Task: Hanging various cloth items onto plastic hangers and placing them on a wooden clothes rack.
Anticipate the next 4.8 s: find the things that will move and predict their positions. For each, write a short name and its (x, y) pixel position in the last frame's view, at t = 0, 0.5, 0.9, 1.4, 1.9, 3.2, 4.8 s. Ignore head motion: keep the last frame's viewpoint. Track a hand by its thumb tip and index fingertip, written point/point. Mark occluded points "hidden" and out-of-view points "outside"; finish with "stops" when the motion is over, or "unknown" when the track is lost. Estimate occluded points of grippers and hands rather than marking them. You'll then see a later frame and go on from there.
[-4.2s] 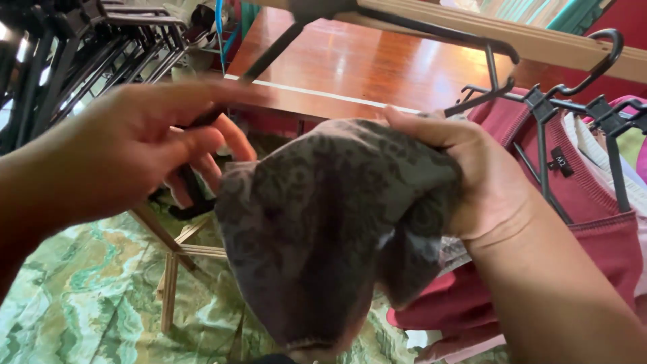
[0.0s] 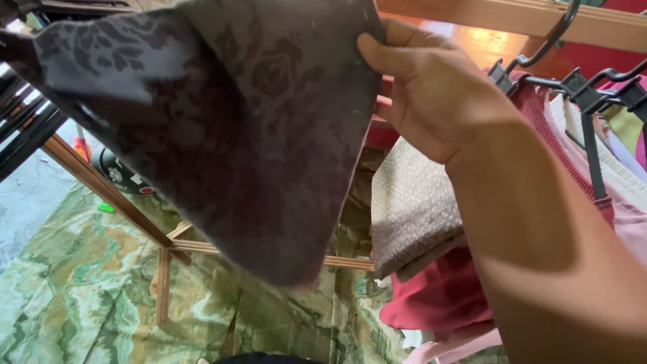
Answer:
grey floral underwear: (243, 126) (210, 131) (221, 155) (256, 180) (241, 172) (271, 155) (291, 147)
black plastic hanger: hidden hidden hidden outside (403, 35) outside outside
right hand: (366, 37)/(340, 28) (356, 37)/(343, 29) (283, 108)/(263, 84) (343, 47)/(305, 65) (276, 115)/(240, 115) (445, 54)/(435, 50) (408, 104)/(411, 77)

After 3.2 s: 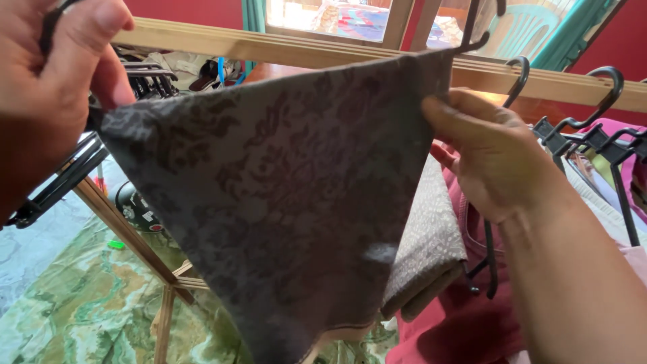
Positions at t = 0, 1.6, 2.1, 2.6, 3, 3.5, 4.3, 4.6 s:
grey floral underwear: (293, 192) (308, 183) (290, 156) (296, 213) (349, 249) (316, 253) (273, 258) (276, 243)
black plastic hanger: (470, 30) (451, 24) (391, 12) outside (283, 48) (281, 121) (273, 131) (275, 136)
left hand: (111, 11)/(119, 28) (87, 3)/(98, 33) unknown
right hand: (443, 97)/(433, 93) (413, 139)/(414, 115) (389, 215)/(381, 180) (532, 108)/(453, 111) (479, 127)/(404, 174) (298, 254)/(282, 204) (320, 27)/outside (268, 79)/(269, 6)

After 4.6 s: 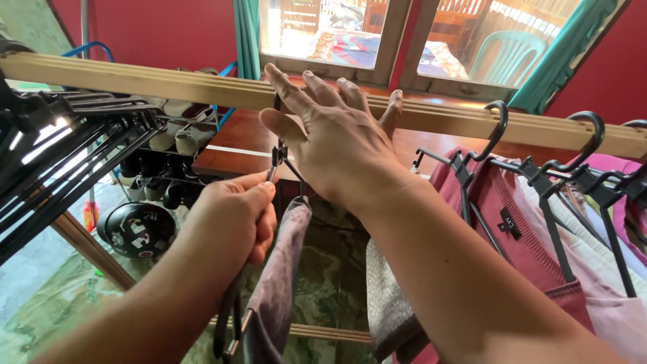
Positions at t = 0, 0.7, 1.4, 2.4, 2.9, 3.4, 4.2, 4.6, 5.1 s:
grey floral underwear: (275, 283) (311, 229) (348, 281) (409, 291) stops
black plastic hanger: (275, 177) (287, 172) (346, 201) (409, 223) (415, 219) stops
beige speckled underwear on hanger: (389, 298) (389, 298) (407, 272) (443, 261) stops
dark red top on hanger: (511, 248) (511, 248) (511, 248) (510, 342) (521, 333) stops
light pink top on hanger: (607, 308) (607, 308) (607, 308) (607, 308) (593, 345) (598, 357) stops
magenta top on hanger: (622, 192) (622, 192) (622, 192) (622, 192) (622, 192) (622, 192) (622, 192) (622, 192) outside
left hand: (271, 183)/(288, 198) (280, 124)/(265, 52) (347, 139)/(348, 90) (401, 158)/(403, 91) (411, 157)/(410, 95) (412, 160)/(409, 99) (416, 165)/(407, 104) (418, 165)/(410, 101) (421, 166)/(415, 99)
right hand: (269, 124)/(272, 58) (421, 176)/(483, 99) (447, 271)/(469, 196) (535, 259)/(527, 233) (590, 286)/(561, 255) outside outside outside outside

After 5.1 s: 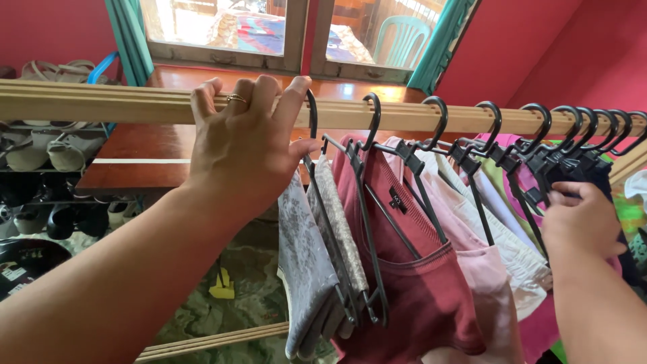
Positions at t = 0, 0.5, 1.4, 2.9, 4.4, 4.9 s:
dark red top on hanger: (414, 283) (414, 283) (414, 283) (414, 283) (414, 283) (399, 272)
white shorts on hanger: (518, 258) (518, 258) (518, 258) (467, 202) (537, 251) (537, 251)
magenta top on hanger: (531, 202) (534, 203) (585, 245) stops
right hand: (562, 200)/(559, 191) (563, 193)/(562, 188) (527, 192)/(533, 188) (504, 208)/(502, 186) (497, 209)/(494, 193) (424, 210)/(422, 201)

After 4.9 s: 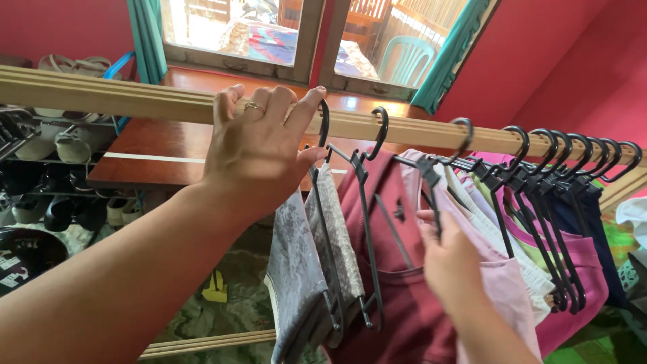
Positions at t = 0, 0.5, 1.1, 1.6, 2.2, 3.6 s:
grey floral underwear: (295, 273) (295, 273) (295, 273) (295, 273) (325, 268) (388, 271)
black plastic hanger: (319, 207) (319, 207) (319, 207) (319, 207) (394, 198) (409, 191)
beige speckled underwear on hanger: (339, 243) (339, 243) (373, 251) (423, 261) stops
dark red top on hanger: (399, 283) (468, 293) stops
left hand: (322, 153)/(316, 84) (322, 152)/(315, 83) (318, 153)/(314, 83) (320, 152)/(310, 83) (303, 156)/(315, 93) (332, 142)/(332, 85)
right hand: (425, 223)/(423, 215) (427, 218)/(444, 192) (425, 224)/(420, 206) (318, 249)/(329, 212) (375, 233)/(367, 223) (481, 247)/(469, 223)

